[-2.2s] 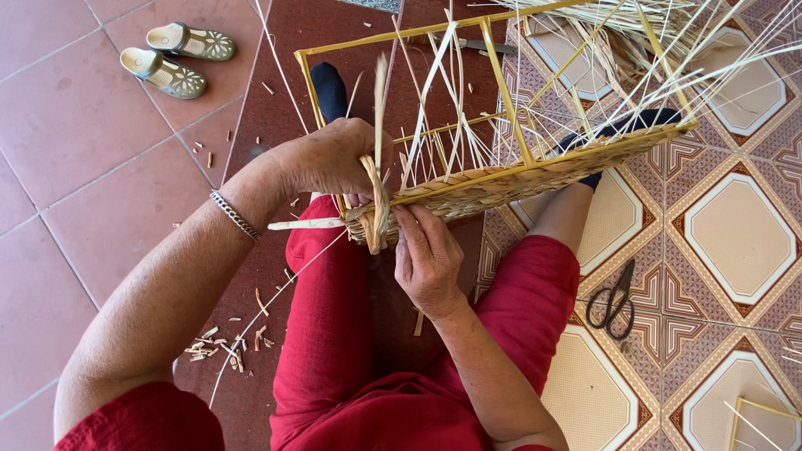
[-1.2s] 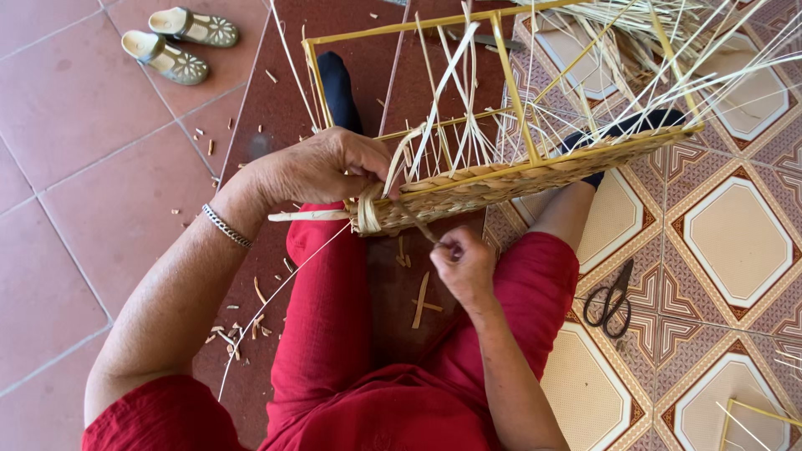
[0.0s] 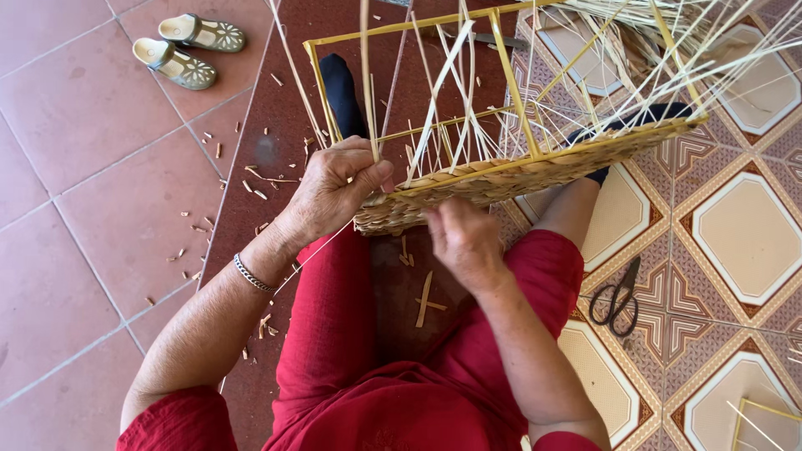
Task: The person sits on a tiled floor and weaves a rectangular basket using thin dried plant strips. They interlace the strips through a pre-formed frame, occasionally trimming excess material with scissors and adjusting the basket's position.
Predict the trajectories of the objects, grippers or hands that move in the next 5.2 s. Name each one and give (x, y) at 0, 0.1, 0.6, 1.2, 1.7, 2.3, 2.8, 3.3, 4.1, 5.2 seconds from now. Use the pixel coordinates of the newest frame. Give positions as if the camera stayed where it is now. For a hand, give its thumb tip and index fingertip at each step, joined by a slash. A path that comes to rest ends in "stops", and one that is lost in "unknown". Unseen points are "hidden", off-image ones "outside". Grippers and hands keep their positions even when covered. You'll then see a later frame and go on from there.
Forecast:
tan dried weaving strip: (414, 210) (404, 212) (424, 217) (434, 262) (420, 210) (411, 214) (415, 227) (429, 233) (409, 220) (418, 221)
left hand: (389, 167)/(386, 187) (394, 166)/(385, 186) (398, 195)/(392, 192) (383, 195)/(389, 186) (387, 180)/(383, 142) (377, 167)/(383, 153) (388, 184)/(397, 176) (392, 199)/(391, 190) (373, 207)/(403, 181) (381, 208)/(372, 200)
right hand: (426, 211)/(440, 221) (406, 220)/(420, 230) (427, 213)/(438, 219) (429, 260)/(432, 238) (435, 245)/(437, 263) (443, 212)/(428, 208) (408, 233)/(413, 210) (406, 232)/(401, 203) (407, 243)/(407, 226) (422, 223)/(431, 228)

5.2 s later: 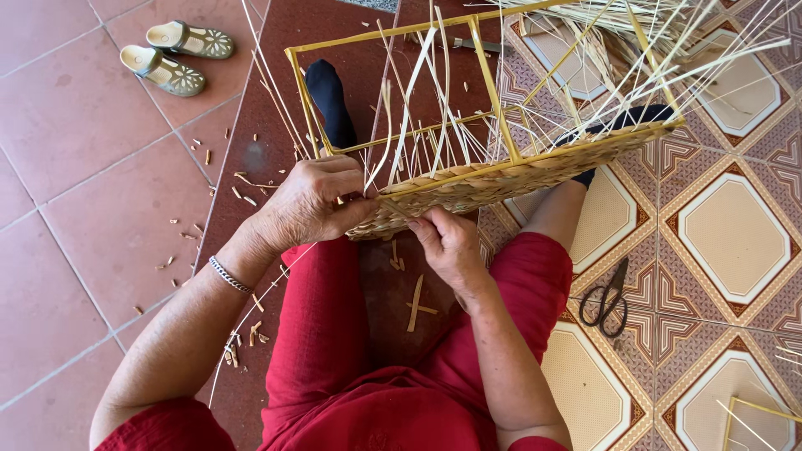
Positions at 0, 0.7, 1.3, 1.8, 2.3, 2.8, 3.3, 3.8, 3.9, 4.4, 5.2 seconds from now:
tan dried weaving strip: (409, 220) (428, 203) (389, 159) (395, 178) (420, 182) (395, 197) (428, 220) (416, 206) (419, 204) (432, 257) (401, 159)
left hand: (370, 208)/(361, 200) (370, 188)/(367, 163) (366, 146)/(375, 133) (394, 184)/(398, 172) (394, 186)/(390, 180) (385, 191)/(397, 191) (373, 205)/(395, 202) (396, 203)/(395, 194) (403, 185)/(396, 184) (394, 176)/(399, 164) (389, 169)/(408, 150)
right hand: (412, 222)/(422, 227) (444, 224)/(441, 237) (431, 199)/(426, 198) (407, 217)/(409, 199) (406, 211)/(414, 196) (420, 223)/(427, 225) (446, 236)/(450, 218) (412, 202)/(426, 206) (415, 202)/(431, 207) (424, 246)/(427, 229) (427, 184)/(422, 204)

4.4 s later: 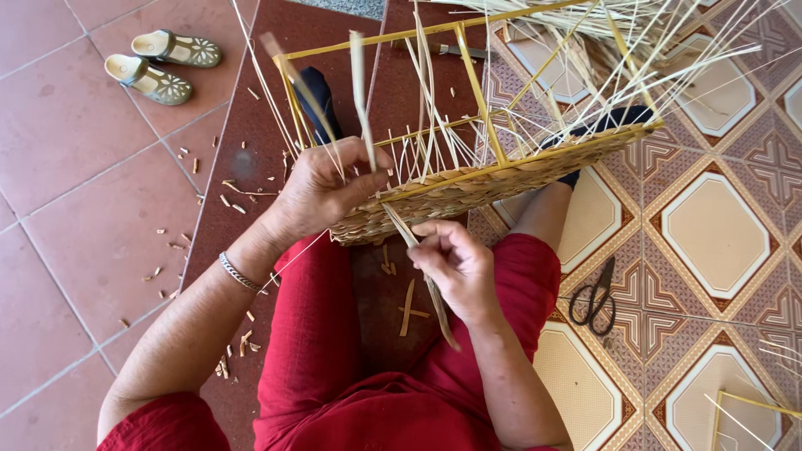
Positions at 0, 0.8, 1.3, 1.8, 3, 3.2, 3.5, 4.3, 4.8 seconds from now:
tan dried weaving strip: (421, 261) (388, 165) (391, 195) (403, 195) (396, 212) (409, 217) (424, 230) (400, 185) (398, 185)
left hand: (381, 181)/(386, 169) (376, 175)/(394, 156) (382, 193)/(381, 184) (388, 191)/(386, 176) (380, 225)/(391, 186) (385, 215)/(387, 184) (385, 208)/(376, 198) (373, 179)/(391, 143) (394, 157)/(402, 156)
right hand: (413, 250)/(416, 233) (414, 188)/(409, 208) (395, 225)/(397, 208) (395, 220)/(400, 202) (398, 229)/(399, 228) (407, 217)/(414, 226) (430, 230)/(426, 222) (409, 197)/(410, 218) (417, 212)/(417, 203)

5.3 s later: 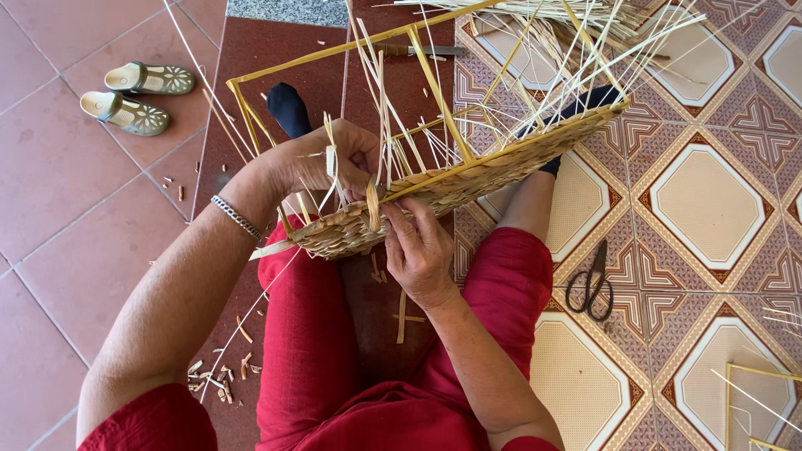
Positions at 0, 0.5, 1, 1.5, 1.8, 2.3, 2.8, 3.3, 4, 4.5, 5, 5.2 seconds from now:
tan dried weaving strip: (373, 203) (374, 208) (409, 222) (388, 205) (395, 206) (385, 217) (379, 161) (378, 184) (383, 196) (384, 194) (386, 219) (397, 226)
left hand: (378, 192)/(379, 180) (373, 200)/(381, 193) (362, 203)/(382, 204) (376, 178)/(378, 192) (378, 174)/(372, 186) (366, 175)/(378, 179) (375, 176)/(353, 131) (367, 175)/(381, 158) (368, 192)/(373, 184) (382, 197)/(382, 184) (360, 197)/(376, 194) (361, 198)/(381, 191)
right hand: (388, 218)/(387, 202) (385, 211)/(397, 206) (421, 231)/(423, 230) (382, 202)/(400, 214) (394, 204)/(411, 219) (388, 232)/(388, 236) (394, 193)/(404, 170) (403, 205)/(403, 202) (389, 217)/(390, 202) (385, 209)/(393, 199) (393, 235)/(395, 240) (409, 239)/(409, 230)

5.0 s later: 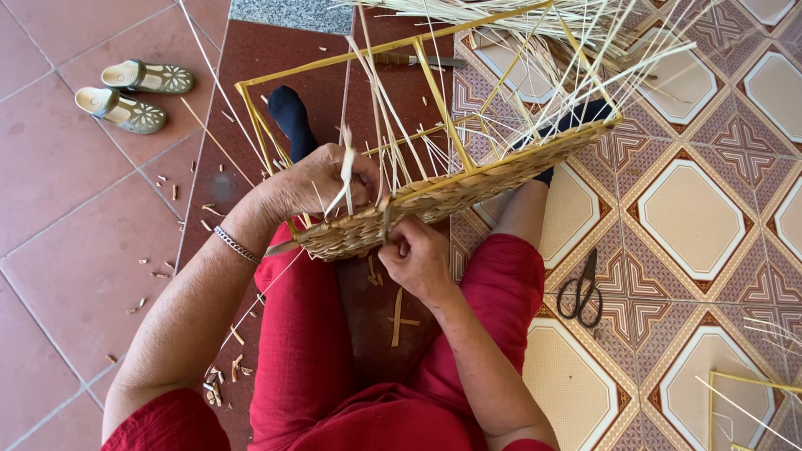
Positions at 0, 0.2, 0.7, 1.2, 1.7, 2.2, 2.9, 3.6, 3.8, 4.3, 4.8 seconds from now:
tan dried weaving strip: (386, 222) (397, 229) (418, 218) (393, 182) (386, 195) (384, 194) (387, 202) (386, 205) (386, 207) (415, 222) (430, 220)
left hand: (364, 199)/(378, 197) (365, 200)/(384, 193) (377, 209)/(384, 198) (375, 187)/(394, 170) (358, 166)/(367, 126) (372, 163)/(382, 154) (397, 199)/(391, 193) (392, 199)/(397, 195) (394, 202)/(397, 199) (403, 212)/(399, 201) (397, 186)/(392, 188)
right hand: (393, 238)/(394, 243) (408, 242)/(409, 233) (410, 220)/(410, 225) (399, 208)/(386, 190) (407, 217)/(408, 204) (403, 225)/(407, 201) (402, 226)/(407, 208) (400, 215)/(410, 207) (402, 220)/(409, 225) (412, 225)/(420, 225) (425, 219)/(440, 232)

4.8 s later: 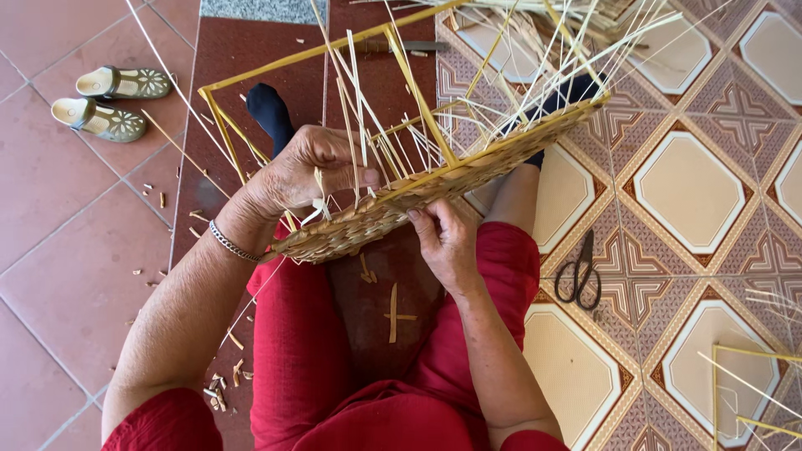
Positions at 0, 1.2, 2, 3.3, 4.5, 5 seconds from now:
tan dried weaving strip: (416, 213) (383, 195) (384, 195) (381, 198) (412, 204) (405, 177)
left hand: (377, 181)/(373, 183) (372, 177)/(376, 133) (368, 185)/(376, 174) (374, 193)/(369, 186) (387, 193)/(393, 186) (382, 195)/(392, 185)
right hand: (411, 213)/(427, 225) (404, 207)/(404, 201) (396, 230)/(393, 201) (380, 209)/(392, 200) (428, 206)/(421, 211) (413, 183)/(410, 180)

